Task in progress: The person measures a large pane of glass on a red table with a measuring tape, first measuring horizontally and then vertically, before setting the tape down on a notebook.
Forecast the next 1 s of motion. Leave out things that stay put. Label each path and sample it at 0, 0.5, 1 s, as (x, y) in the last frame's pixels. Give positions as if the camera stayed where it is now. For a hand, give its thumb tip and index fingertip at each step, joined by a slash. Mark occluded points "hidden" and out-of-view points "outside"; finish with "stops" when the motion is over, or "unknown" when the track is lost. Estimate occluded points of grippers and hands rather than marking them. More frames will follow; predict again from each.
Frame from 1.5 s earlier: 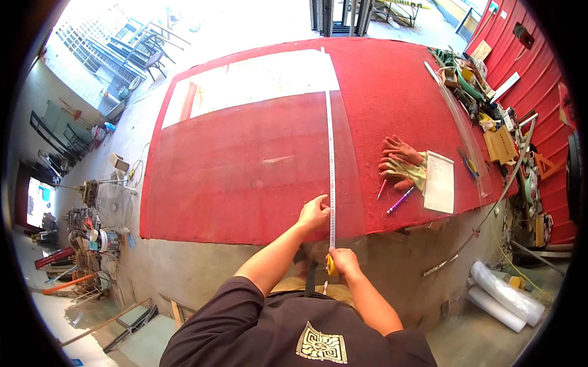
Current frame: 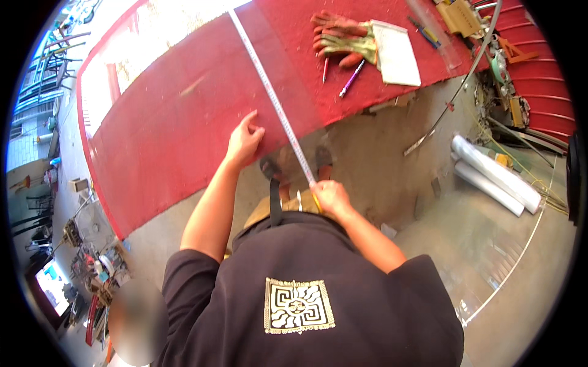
yellow measuring tape: (316, 197) (332, 191) (356, 168)
left hand: (263, 129)/(257, 115) (289, 108)/(291, 103) (346, 137)/(351, 137)
right hand: (312, 184)/(316, 191) (326, 175)/(329, 183) (355, 148)/(351, 161)

